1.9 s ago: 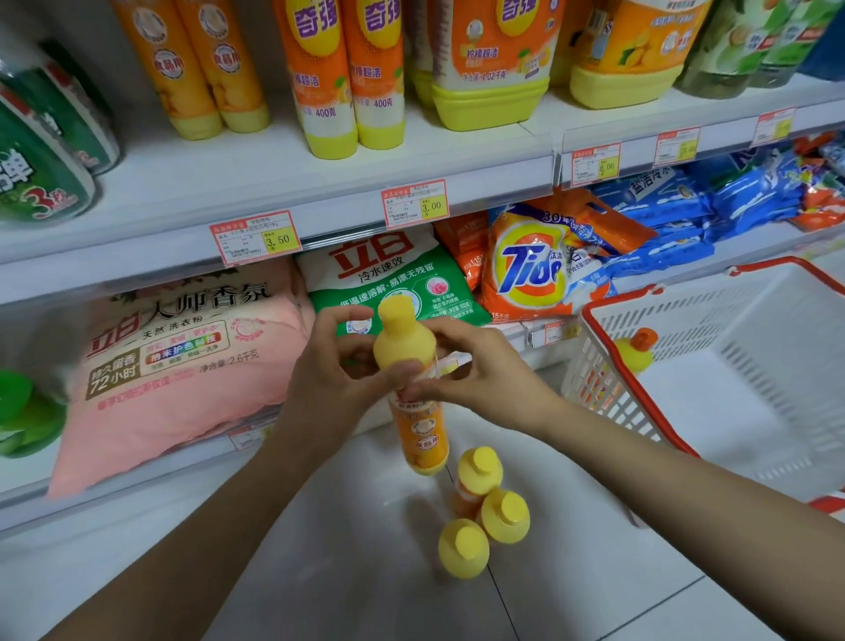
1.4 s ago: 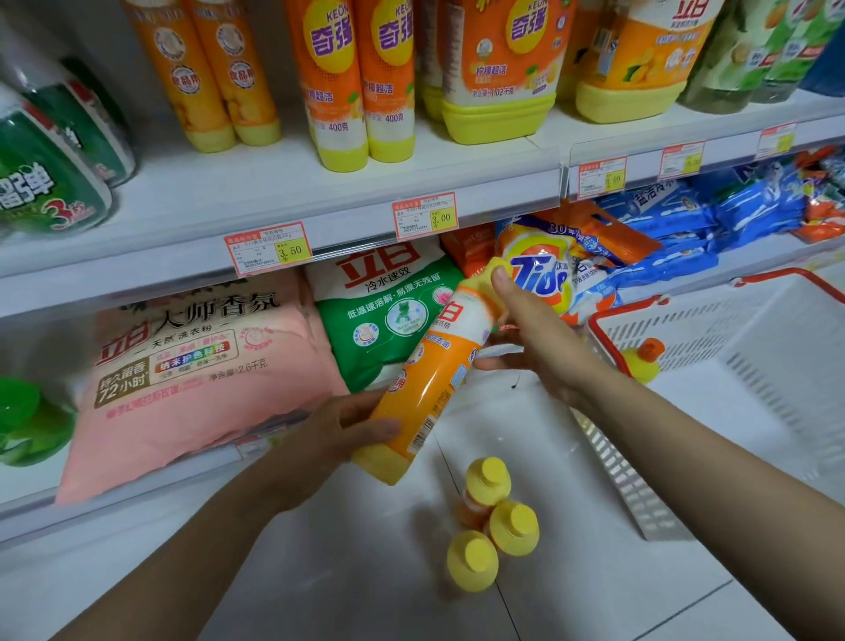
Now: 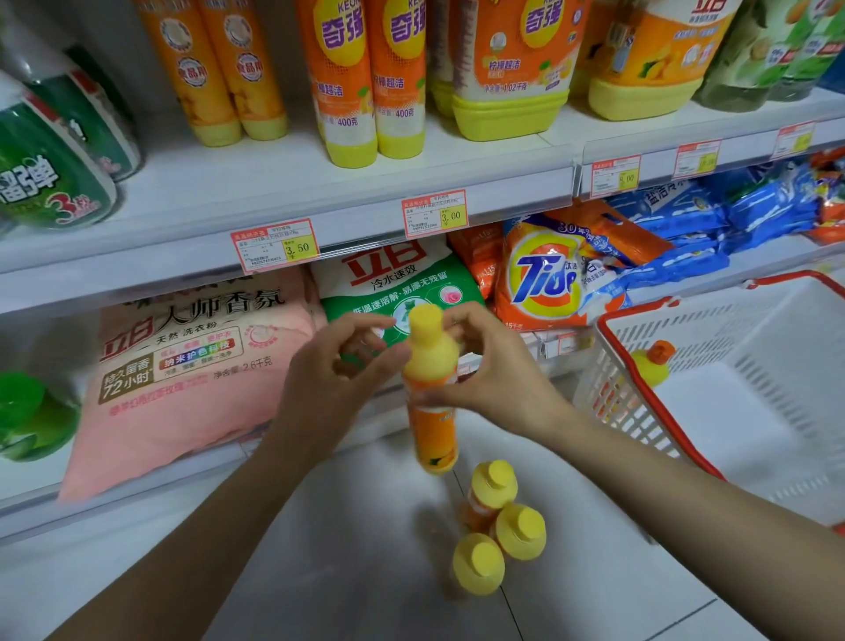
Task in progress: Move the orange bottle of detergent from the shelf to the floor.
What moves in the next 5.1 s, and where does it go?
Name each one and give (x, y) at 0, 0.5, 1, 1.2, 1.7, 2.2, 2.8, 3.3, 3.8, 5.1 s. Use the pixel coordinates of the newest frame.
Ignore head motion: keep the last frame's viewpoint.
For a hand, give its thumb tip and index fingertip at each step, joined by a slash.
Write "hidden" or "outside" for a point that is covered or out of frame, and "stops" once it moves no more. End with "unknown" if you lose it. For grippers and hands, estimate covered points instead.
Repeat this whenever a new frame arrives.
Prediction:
orange detergent bottle with yellow cap: (430, 393) (426, 454) (459, 511) (452, 515) hidden hidden hidden (451, 514) stops
orange detergent bottle with yellow cap: (189, 66) (189, 66) (189, 66) (189, 66) (189, 66) outside outside (355, 293) (388, 455) (410, 488)
orange detergent bottle with yellow cap: (246, 63) (246, 63) (246, 63) (246, 63) (246, 63) outside outside (430, 276) (460, 376) (463, 353)
left hand: (409, 354)/(401, 327) (441, 439)/(423, 419) (482, 519)/(469, 493) (466, 527)/(457, 492) (158, 54)/(138, 30) outside outside (395, 340)/(356, 281) (413, 488)/(387, 455) (436, 407)/(462, 398)
right hand: (410, 401)/(433, 331) (463, 470)/(444, 408) (485, 487)/(474, 472) (480, 478)/(468, 469) (222, 78)/(238, 48) outside (241, 14)/outside (416, 295)/(435, 241) (453, 382)/(466, 354) (486, 314)/(477, 288)

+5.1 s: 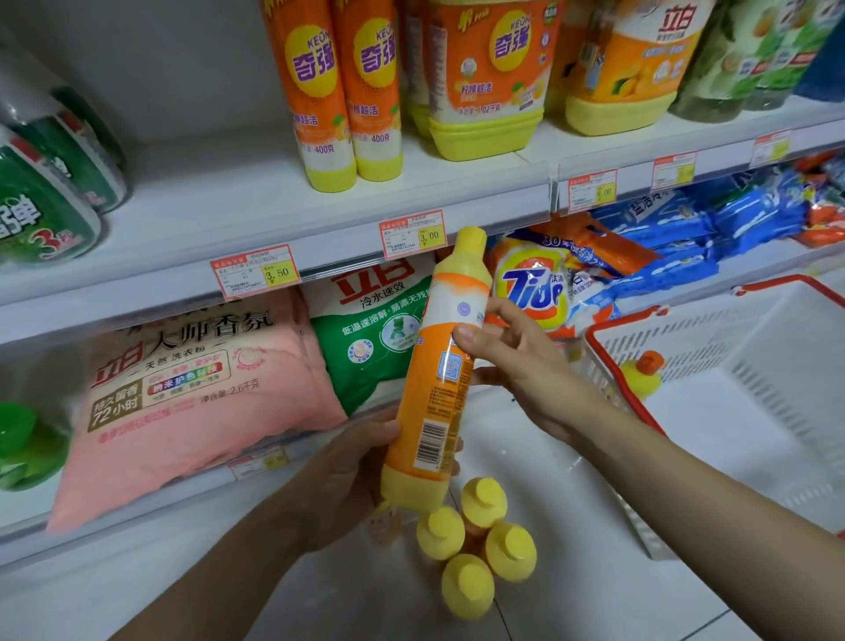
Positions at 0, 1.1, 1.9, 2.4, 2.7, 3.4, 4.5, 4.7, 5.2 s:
orange detergent bottle with yellow cap: (385, 523) (385, 523) (365, 482) (360, 428) (353, 386) (416, 360) (387, 374) (375, 380) (362, 406)
orange detergent bottle with yellow cap: (440, 373) (421, 318) (447, 441) (452, 438) (443, 440) (443, 440) (443, 440) (443, 440) (451, 441)
left hand: (411, 429)/(442, 417) (371, 395)/(349, 355) (391, 503)/(378, 455) (375, 434)/(358, 386) (361, 357)/(336, 323) (402, 437)/(374, 388) (390, 419)/(382, 362) (386, 412)/(377, 360) (378, 430)/(355, 388)
right hand: (461, 333)/(455, 306) (451, 321)/(463, 267) (439, 465)/(439, 408) (444, 451)/(449, 408) (416, 373)/(421, 336) (469, 292)/(453, 299) (393, 365)/(402, 303) (385, 377)/(383, 310) (460, 471)/(445, 413)

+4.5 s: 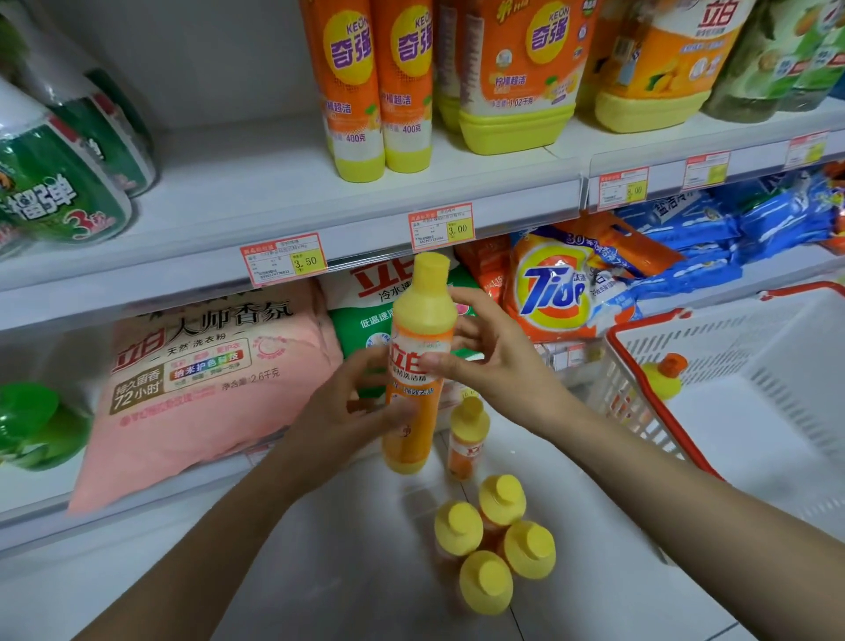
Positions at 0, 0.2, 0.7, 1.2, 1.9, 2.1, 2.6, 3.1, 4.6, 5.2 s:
orange detergent bottle with yellow cap: (457, 530) (457, 530) (457, 530) (457, 530) hidden hidden hidden hidden (453, 512) (233, 224)
orange detergent bottle with yellow cap: (500, 505) (500, 505) (500, 505) (500, 505) hidden hidden hidden hidden (486, 489) (375, 245)
orange detergent bottle with yellow cap: (419, 366) (404, 373) (386, 398) (350, 363) outside (101, 13) (138, 20) (163, 29) (182, 52) (182, 52)
orange detergent bottle with yellow cap: (466, 436) (466, 436) (467, 437) (450, 378) outside outside (200, 11) (225, 22) (237, 54) (237, 54)
left hand: (419, 412)/(408, 355) (412, 405)/(402, 353) (401, 423)/(377, 380) (375, 399)/(333, 343) (135, 50)/outside (142, 45)/(74, 1) (154, 11)/(133, 10) (200, 45)/(149, 5) (466, 536)/(459, 475) (276, 282)/(206, 207)
right hand: (422, 358)/(431, 296) (412, 370)/(412, 302) (476, 469)/(462, 410) (443, 394)/(445, 356) (236, 47)/outside (192, 17)/outside outside (209, 45)/(245, 1) (493, 499)/(474, 464) (386, 239)/(368, 194)

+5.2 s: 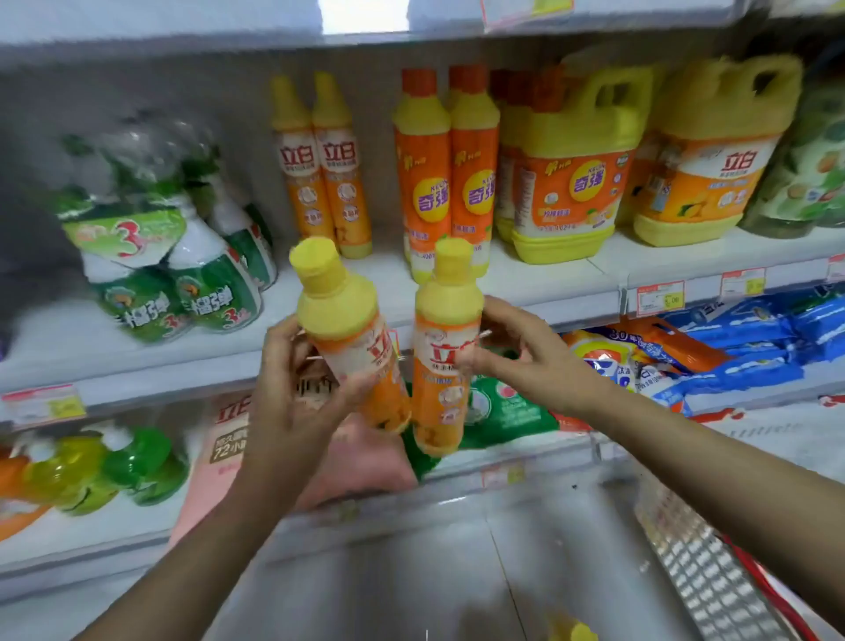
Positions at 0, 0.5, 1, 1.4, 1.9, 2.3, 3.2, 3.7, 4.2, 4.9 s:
orange detergent bottle with yellow cap: (354, 341) (277, 188) (287, 188) (294, 190) (291, 177) (303, 206) (303, 206) (303, 206) (303, 206) hidden
orange detergent bottle with yellow cap: (445, 350) (360, 199) (352, 197) (355, 200) (349, 187) (339, 180) stops
orange detergent bottle with yellow cap: outside outside outside outside outside outside (529, 562) (405, 245) (354, 194) (348, 193)
orange detergent bottle with yellow cap: outside outside outside outside outside outside (492, 583) (292, 242) (283, 203) (294, 200)
left hand: (376, 381)/(334, 324) (292, 206)/(257, 153) (285, 178)/(280, 159) (331, 243)/(276, 194) (332, 246)/(275, 204) (415, 423)/(418, 404) (512, 619)/(490, 554) (320, 265)/(282, 228) (294, 206)/(274, 175) (322, 266)/(284, 243)
right hand: (455, 349)/(442, 312) (347, 192)/(356, 155) (342, 166)/(355, 145) (333, 244)/(369, 207) (337, 248)/(373, 206) (456, 393)/(451, 380) (526, 579)/(519, 522) (404, 267)/(421, 211) (352, 203)/(368, 162) (342, 259)/(374, 222)

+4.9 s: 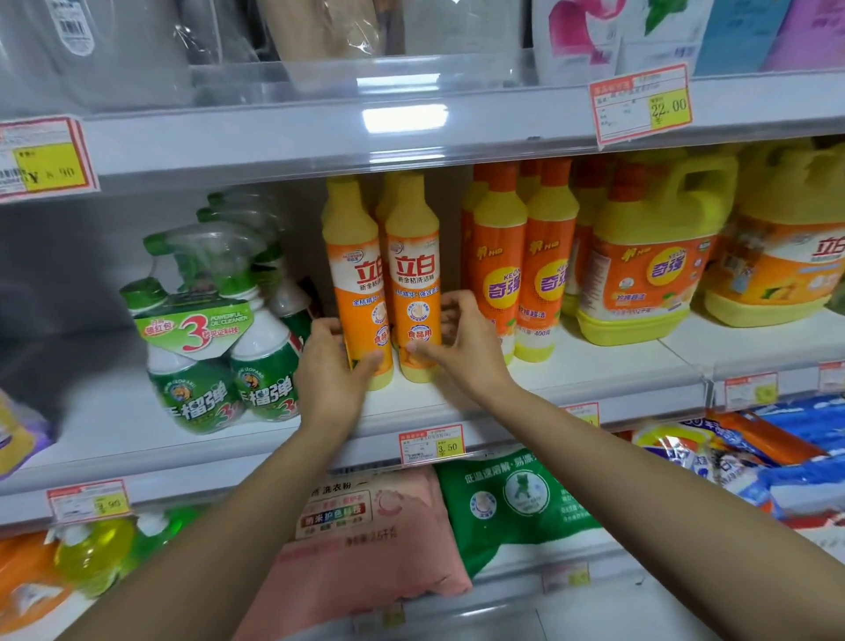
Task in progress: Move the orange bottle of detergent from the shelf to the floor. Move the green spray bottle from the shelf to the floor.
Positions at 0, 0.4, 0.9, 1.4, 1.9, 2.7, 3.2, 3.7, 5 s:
green spray bottle twin pack: (211, 330) (211, 330) (238, 331) (271, 309) (470, 435) (586, 470) (608, 507) (550, 514) outside
left hand: (383, 350)/(344, 325) (376, 346)/(353, 312) (210, 378)/(173, 348) (193, 386)/(181, 322) (414, 478)/(423, 470) (627, 593)/(551, 457) (596, 634)/(579, 520) (557, 639)/(543, 539) outside
right hand: (405, 345)/(437, 305) (403, 339)/(437, 288) (203, 334)/(254, 289) (258, 319)/(284, 289) (510, 472)/(479, 430) (599, 531)/(632, 426) (711, 566)/(565, 518) (568, 546)/(577, 476) outside

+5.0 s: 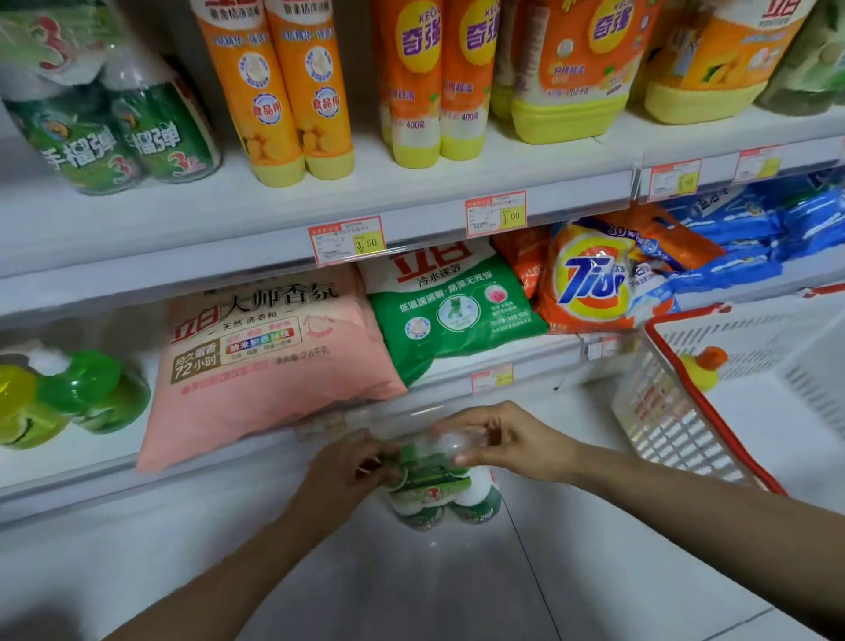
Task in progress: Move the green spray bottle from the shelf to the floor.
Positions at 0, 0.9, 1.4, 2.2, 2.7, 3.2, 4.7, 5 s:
green spray bottle twin pack: (438, 478) (468, 526) stops
green spray bottle twin pack: (106, 92) (106, 92) (144, 104) (228, 170) (434, 207) (494, 206) (508, 267) (481, 286)
left hand: (402, 470)/(404, 453) (373, 439)/(374, 424) (74, 109)/outside (84, 163)/(54, 99) (416, 169)/(364, 139) (491, 215)/(477, 155) (521, 277)/(499, 259) (457, 268)/(457, 250)
right hand: (455, 453)/(435, 423) (426, 425)/(407, 407) (19, 37)/(132, 13) (132, 97)/(188, 85) (480, 203)/(473, 182) (567, 162)/(523, 147) (535, 161)/(565, 118) (521, 191)/(518, 162)

